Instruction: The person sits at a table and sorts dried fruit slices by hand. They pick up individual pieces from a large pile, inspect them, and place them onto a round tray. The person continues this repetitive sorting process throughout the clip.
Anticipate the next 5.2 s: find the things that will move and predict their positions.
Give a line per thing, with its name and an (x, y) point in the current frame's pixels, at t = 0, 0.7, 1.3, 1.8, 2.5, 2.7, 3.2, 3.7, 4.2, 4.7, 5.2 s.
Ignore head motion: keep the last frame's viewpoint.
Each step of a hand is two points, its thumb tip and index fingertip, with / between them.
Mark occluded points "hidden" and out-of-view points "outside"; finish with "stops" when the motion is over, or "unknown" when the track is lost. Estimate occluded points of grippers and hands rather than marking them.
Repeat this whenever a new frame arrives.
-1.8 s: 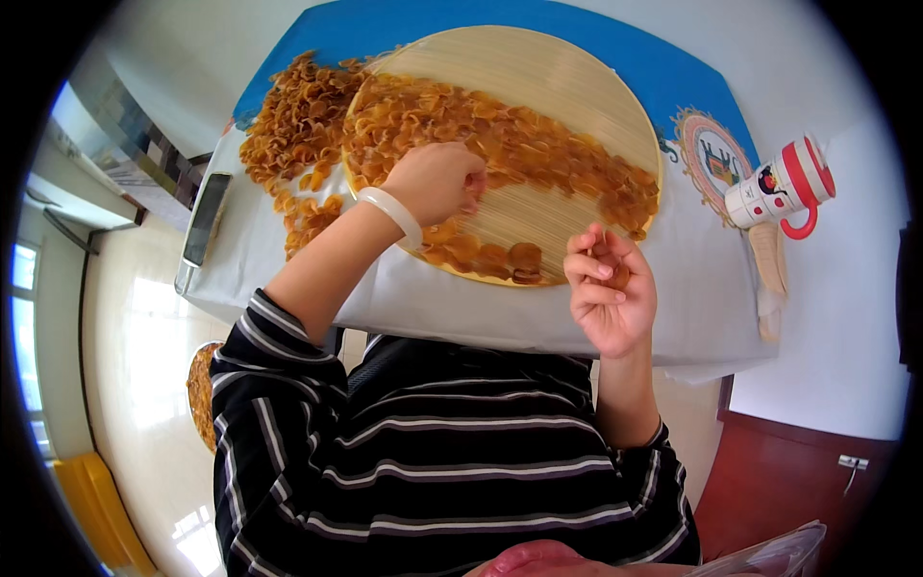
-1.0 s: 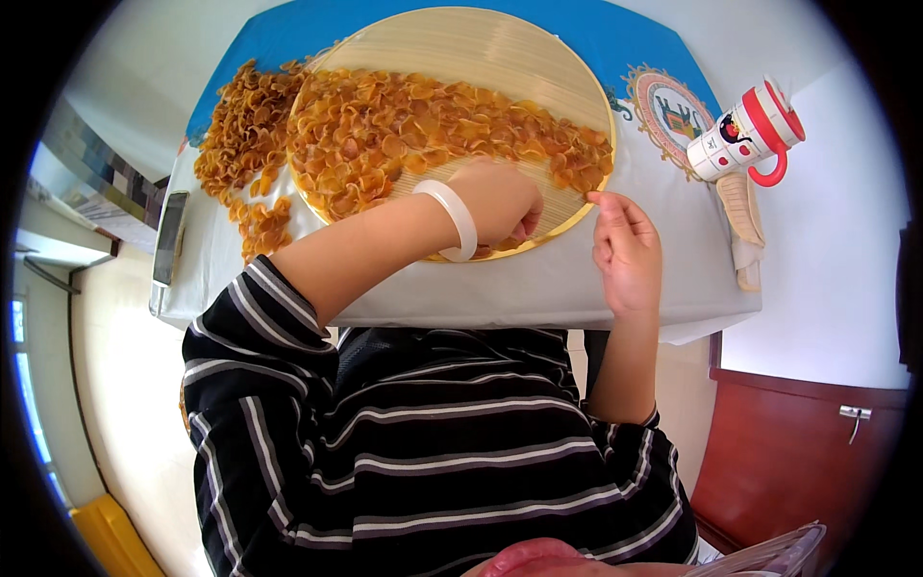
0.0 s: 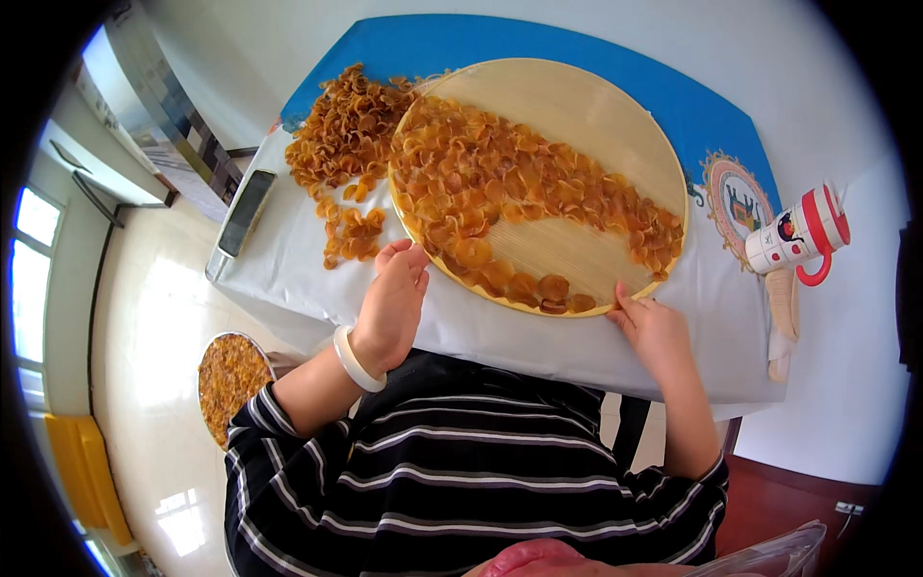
round bamboo tray: (538, 186) (569, 175) stops
small bunch of dried fruit slices: hidden hidden (557, 203) (541, 207) hidden hidden hidden (544, 199) (537, 202) (544, 192) (544, 208)
left hand: (405, 246)/(413, 237) (423, 163)/(438, 159) (539, 196)/(547, 184) (524, 199)/(526, 193) (500, 180)/(497, 181) (502, 181)/(497, 181) (487, 151)/(489, 144) (515, 176)/(526, 164) (519, 191)/(531, 182) (519, 181)/(524, 177) (466, 129)/(470, 120)
right hand: (613, 316)/(617, 287) (581, 303)/(594, 287) (582, 149)/(537, 159) (555, 172)/(548, 154) (531, 204)/(528, 188) (528, 207)/(522, 194) (525, 208)/(519, 195) (544, 198)/(542, 152) (535, 201)/(542, 147) (548, 190)/(530, 172) (528, 208)/(535, 207)

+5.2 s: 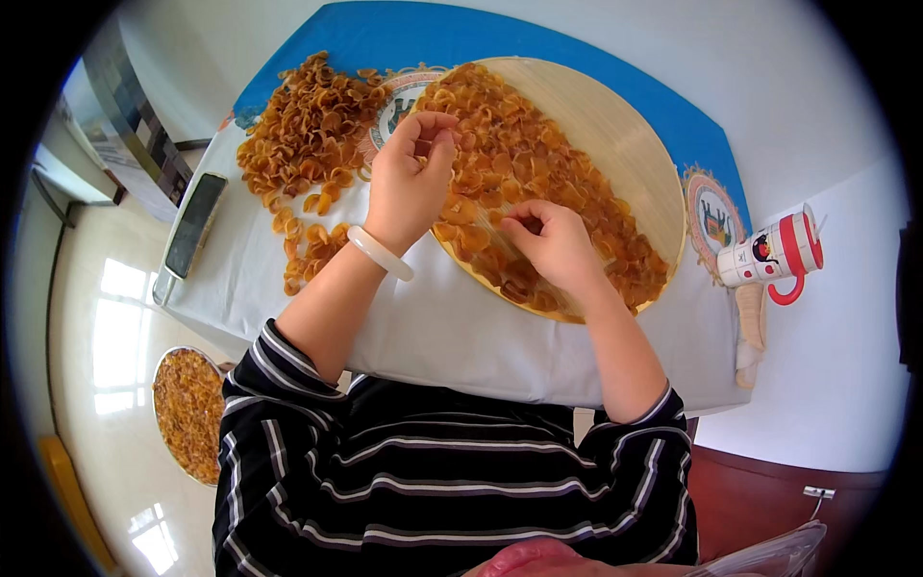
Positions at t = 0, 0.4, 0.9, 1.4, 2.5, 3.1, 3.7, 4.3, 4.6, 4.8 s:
handful of dried fruit slices: (313, 252) (313, 252) (313, 252) (313, 252) hidden (358, 187) (401, 192) (418, 240) (401, 214) (400, 209)
dried fruit slice: hidden hidden hidden hidden hidden hidden hidden (476, 204) (541, 183) (527, 218)
left hand: (450, 137)/(454, 125) (451, 139)/(454, 129) (454, 142)/(457, 131) (333, 89)/(346, 67) (377, 214)/(374, 202) (376, 187)/(373, 176) (423, 125)/(439, 156) (459, 175)/(469, 225) (434, 155)/(454, 178) (425, 149)/(448, 171)
right hand: (508, 224)/(514, 222) (495, 216)/(505, 225) (490, 208)/(505, 224) (518, 206)/(523, 231) (536, 273)/(523, 285) (548, 231)/(535, 246) (517, 198)/(514, 174) (489, 203)/(490, 200) (544, 179)/(541, 182) (535, 209)/(535, 210)

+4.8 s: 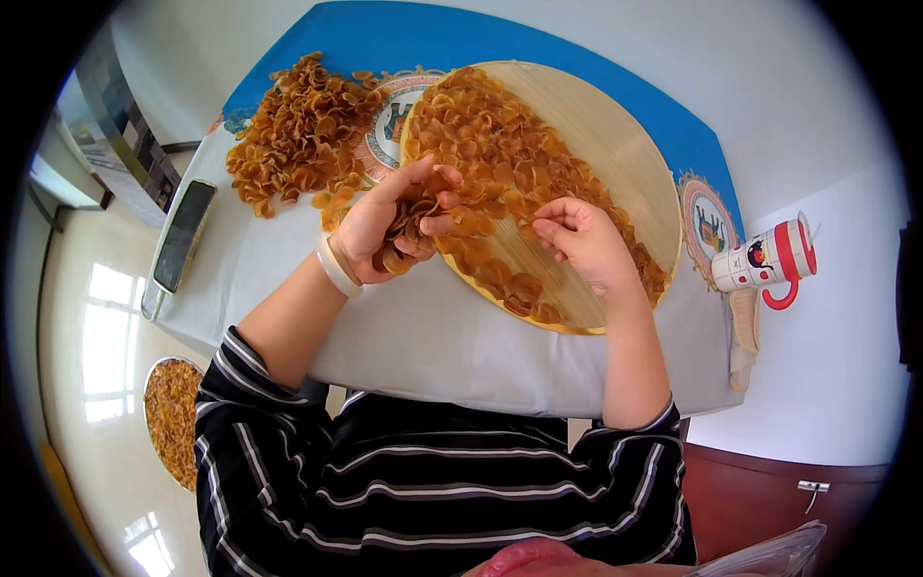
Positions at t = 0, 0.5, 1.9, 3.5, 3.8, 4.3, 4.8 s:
handful of dried fruit slices: (408, 226) (413, 232) (436, 303) (421, 304) (421, 305) (436, 280) (437, 261)
dried fruit slice: (528, 228) (511, 239) hidden hidden hidden hidden hidden
left hand: (427, 159)/(451, 182) (433, 164)/(457, 189) (488, 275)/(487, 313) (462, 277)/(462, 308) (463, 278)/(460, 308) (477, 241)/(483, 278) (469, 215)/(477, 255)
right hand: (536, 219)/(536, 220) (520, 234)/(522, 235) (446, 217)/(435, 197) (591, 310)/(589, 312) (584, 315)/(581, 321) (568, 271)/(569, 252) (491, 245)/(498, 232)

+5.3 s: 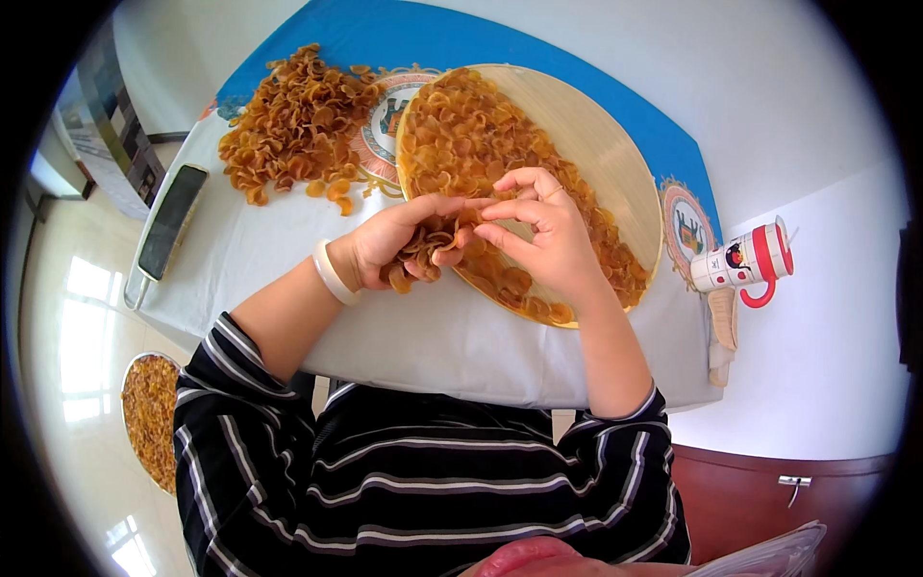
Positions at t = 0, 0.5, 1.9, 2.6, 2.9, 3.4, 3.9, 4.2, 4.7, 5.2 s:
dried fruit slice: (470, 218) (472, 220) (527, 190) (499, 218) (499, 213) hidden hidden hidden hidden hidden
left hand: (456, 200)/(489, 211) (459, 197)/(494, 206) (456, 193)/(490, 190) (457, 195)/(495, 191) (457, 193)/(493, 195) (458, 197)/(479, 234) (461, 193)/(462, 261) (461, 190)/(498, 234) stops
right hand: (486, 230)/(492, 221) (485, 235)/(489, 224) (534, 202)/(537, 191) (508, 217)/(502, 208) (510, 216)/(507, 204) (496, 221)/(490, 206) (483, 233)/(484, 223) (541, 194)/(541, 187) (529, 212)/(529, 212) (520, 213)/(521, 214)

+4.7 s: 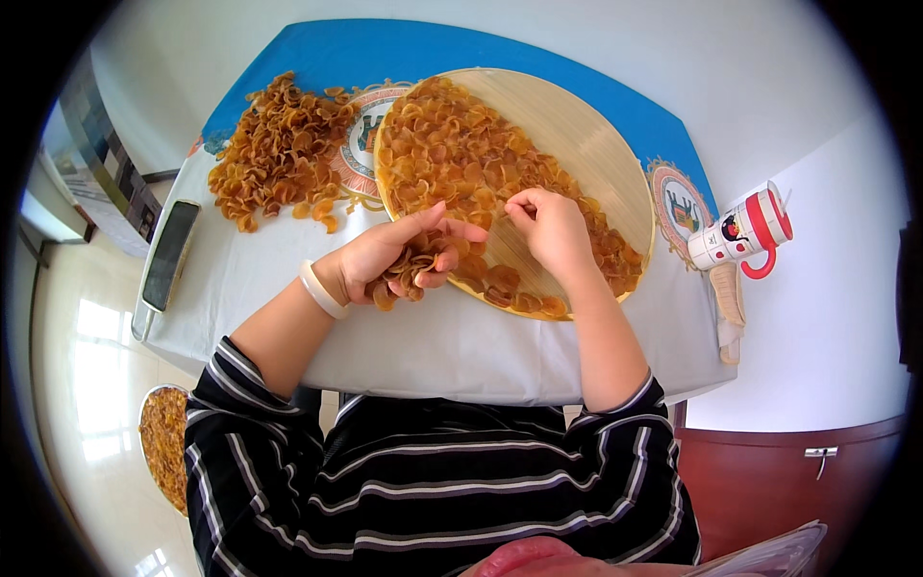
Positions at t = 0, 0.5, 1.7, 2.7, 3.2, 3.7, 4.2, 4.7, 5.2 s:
left hand: (439, 198)/(481, 241) (439, 197)/(480, 240) (438, 196)/(441, 279) (447, 229)/(434, 260) (450, 235)/(435, 265) (450, 239)/(435, 266) (450, 240)/(434, 267) (448, 229)/(435, 265) (434, 197)/(447, 273)
right hand: (512, 209)/(513, 209) (503, 212)/(505, 212) (438, 258)/(443, 249) (510, 217)/(513, 227) (510, 226)/(517, 240) (505, 231)/(518, 244) (499, 242)/(518, 244) (499, 235)/(515, 239) (463, 257)/(456, 246)

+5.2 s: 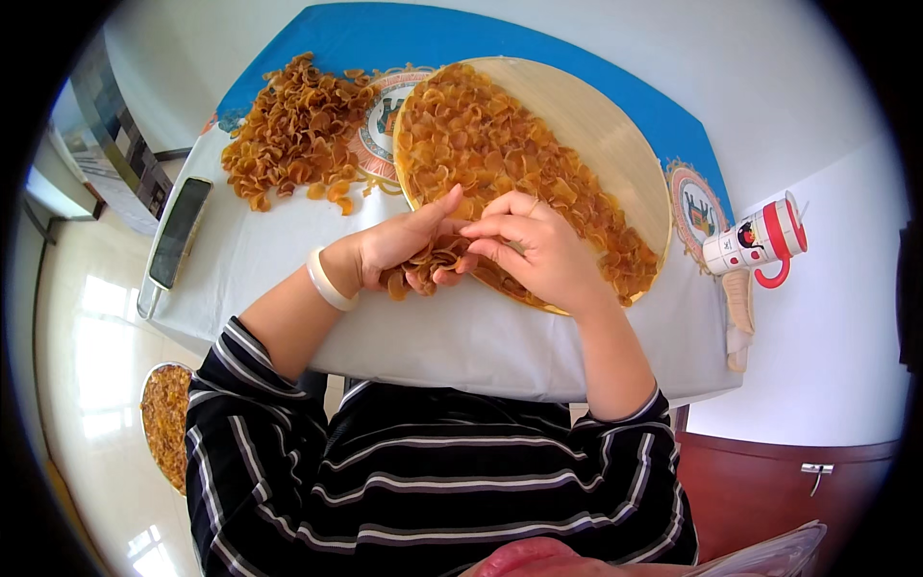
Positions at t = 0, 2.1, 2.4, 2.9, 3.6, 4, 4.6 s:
left hand: (453, 183)/(463, 261) (456, 180)/(481, 249) (453, 180)/(481, 251) (447, 173)/(478, 245) (455, 182)/(466, 242) stops
right hand: (480, 246)/(474, 235) (538, 214)/(535, 203) (541, 203)/(536, 193) (469, 257)/(464, 243) (582, 180)/(583, 179) (555, 212)/(555, 212) (549, 210)/(554, 213)

